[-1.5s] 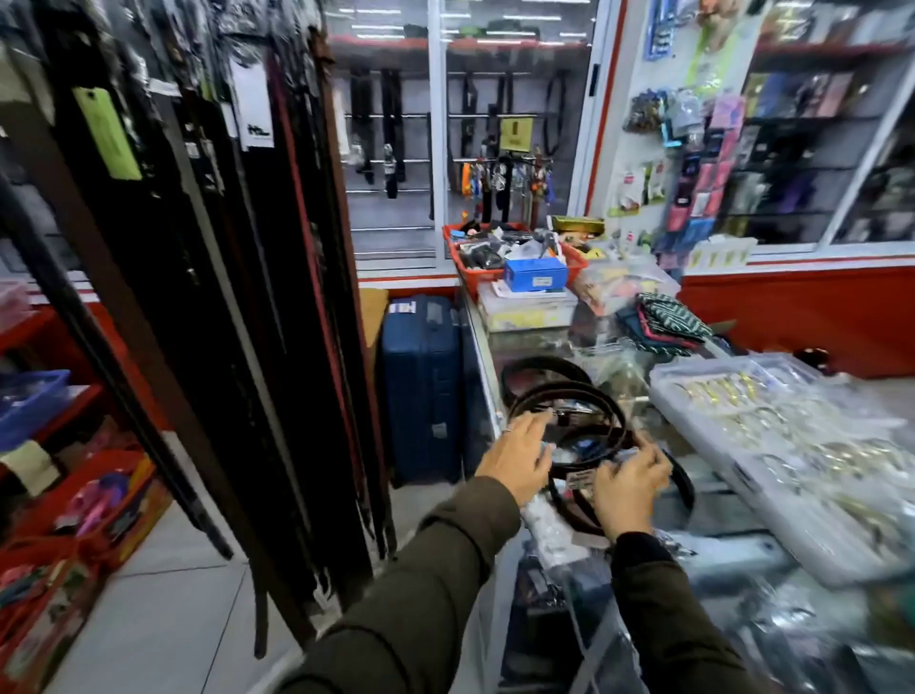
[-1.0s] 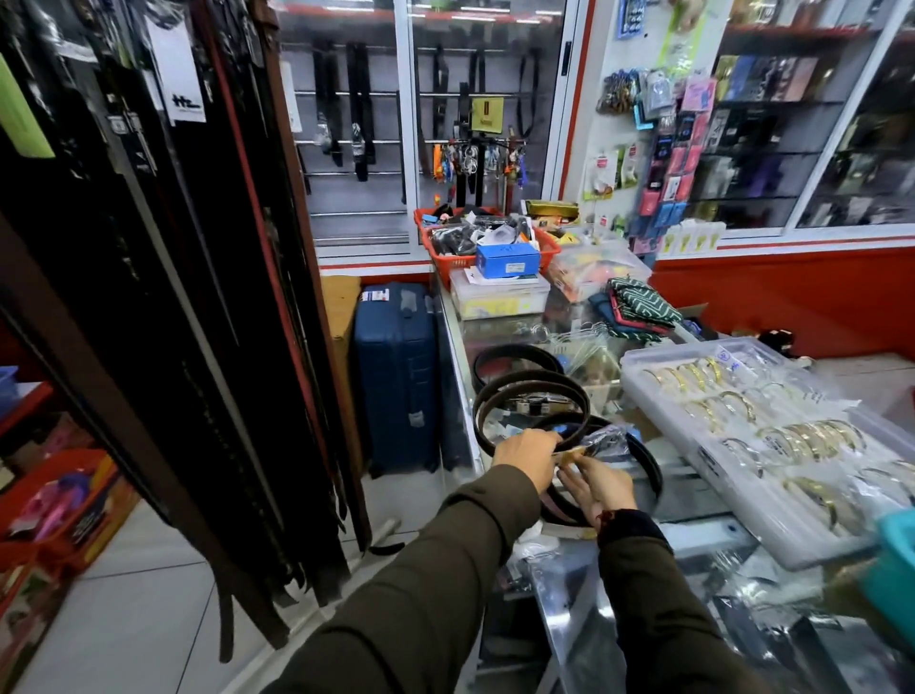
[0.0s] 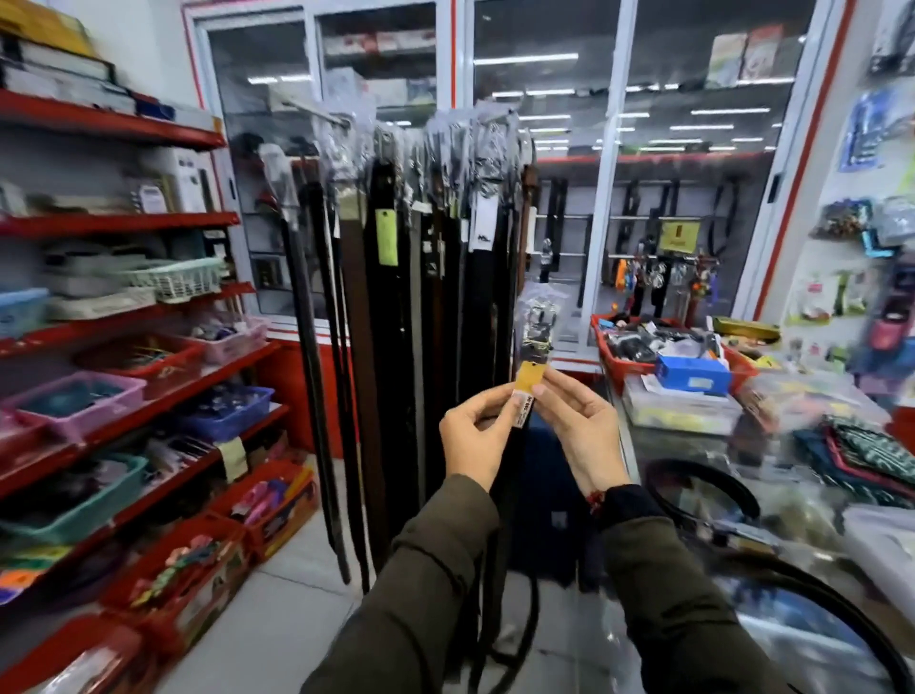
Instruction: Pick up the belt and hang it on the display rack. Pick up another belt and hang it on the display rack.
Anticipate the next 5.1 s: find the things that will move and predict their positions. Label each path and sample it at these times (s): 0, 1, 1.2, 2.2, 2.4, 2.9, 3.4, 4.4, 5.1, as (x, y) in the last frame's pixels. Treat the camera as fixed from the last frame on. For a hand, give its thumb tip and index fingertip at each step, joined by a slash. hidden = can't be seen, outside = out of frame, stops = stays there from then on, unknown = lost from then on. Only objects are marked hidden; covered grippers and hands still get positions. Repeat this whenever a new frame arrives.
dark belt with yellow barcode tag: (508, 479) (321, 342) (325, 344) (291, 320) (301, 327) (342, 356) stops
dark belt with yellow and white tag: (803, 618) (803, 618) (803, 618) (803, 618) (803, 618) (803, 618) (803, 618) (792, 631) (646, 581)
left hand: (519, 400)/(517, 388) (276, 177)/(274, 170) (287, 185)/(285, 182) (256, 137)/(265, 129) (283, 164)/(281, 148) (352, 249)/(324, 200) (519, 428)/(514, 390) outside/(829, 688) (628, 509)/(632, 483)
right hand: (537, 389)/(538, 371) (301, 180)/(301, 173) (307, 189)/(310, 183) (287, 151)/(294, 146) (306, 169)/(310, 164) (396, 254)/(393, 223) (560, 434)/(571, 403) outside (659, 526)/(668, 503)

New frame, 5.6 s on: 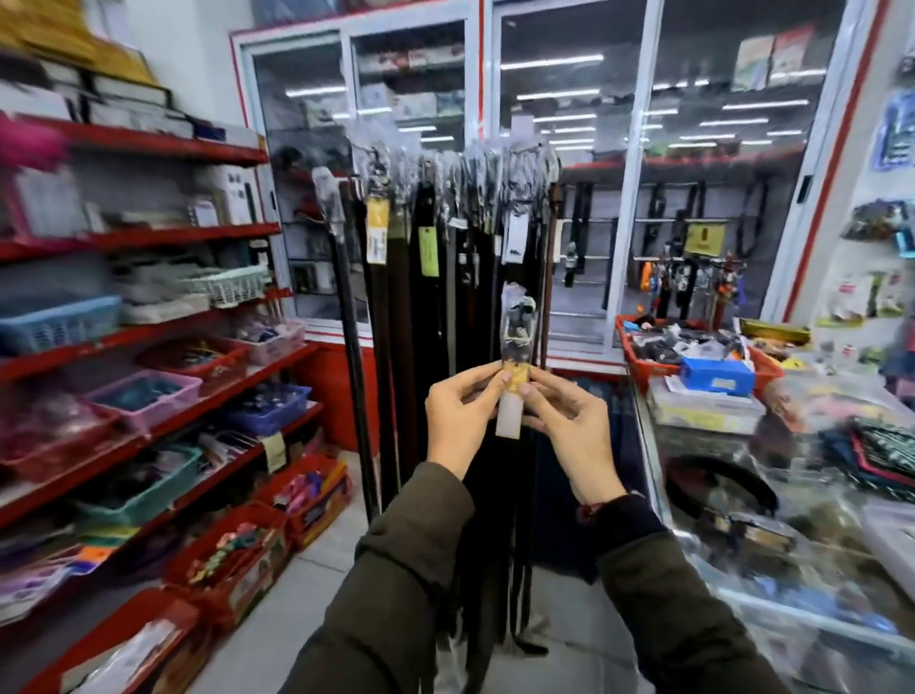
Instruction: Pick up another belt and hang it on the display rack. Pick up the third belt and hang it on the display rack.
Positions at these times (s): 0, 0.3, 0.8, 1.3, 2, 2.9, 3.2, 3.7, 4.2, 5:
dark belt with yellow and white tag: (500, 479) (439, 396) (378, 342) (391, 355) (384, 294) stops
black belt with gold plate buckle: (719, 498) (719, 498) (719, 498) (719, 498) (719, 498) (719, 498) (700, 490) (683, 479) (619, 442) (542, 325)
left hand: (506, 379)/(503, 368) (416, 275)/(410, 269) (350, 177)/(348, 179) (361, 233)/(350, 205) (533, 417)/(526, 384) (714, 511)/(722, 502) (737, 516)/(734, 515) (687, 465)/(677, 459) (617, 381)/(613, 373) (540, 192)/(534, 191)
right hand: (523, 387)/(523, 366) (436, 278)/(435, 267) (369, 187)/(371, 183) (415, 232)/(398, 209) (578, 421)/(590, 396) (740, 543)/(761, 549) (754, 537)/(769, 530) (702, 474)/(707, 468) (639, 380)/(644, 362) (565, 196)/(567, 183)

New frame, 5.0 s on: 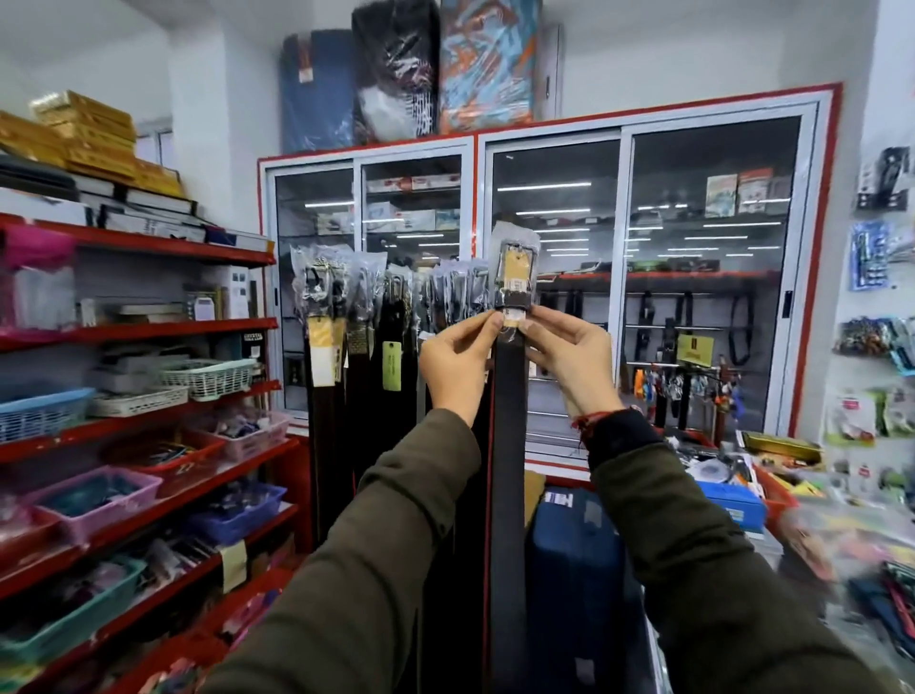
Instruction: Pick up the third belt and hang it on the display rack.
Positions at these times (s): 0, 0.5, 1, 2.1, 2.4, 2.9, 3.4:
black belt with gold plate buckle: (508, 458) (506, 456) (511, 456) (491, 425) stops
left hand: (497, 320)/(492, 317) (499, 328)/(498, 327) (501, 329)/(500, 328) (487, 335)/(486, 280) (484, 336)/(484, 283) (356, 317)/(346, 266) (334, 335)/(331, 288)
right hand: (523, 324)/(528, 310) (522, 332)/(526, 320) (522, 335)/(524, 323) (516, 340)/(525, 292) (498, 340)/(502, 294) (395, 332)/(409, 285) (347, 340)/(352, 295)

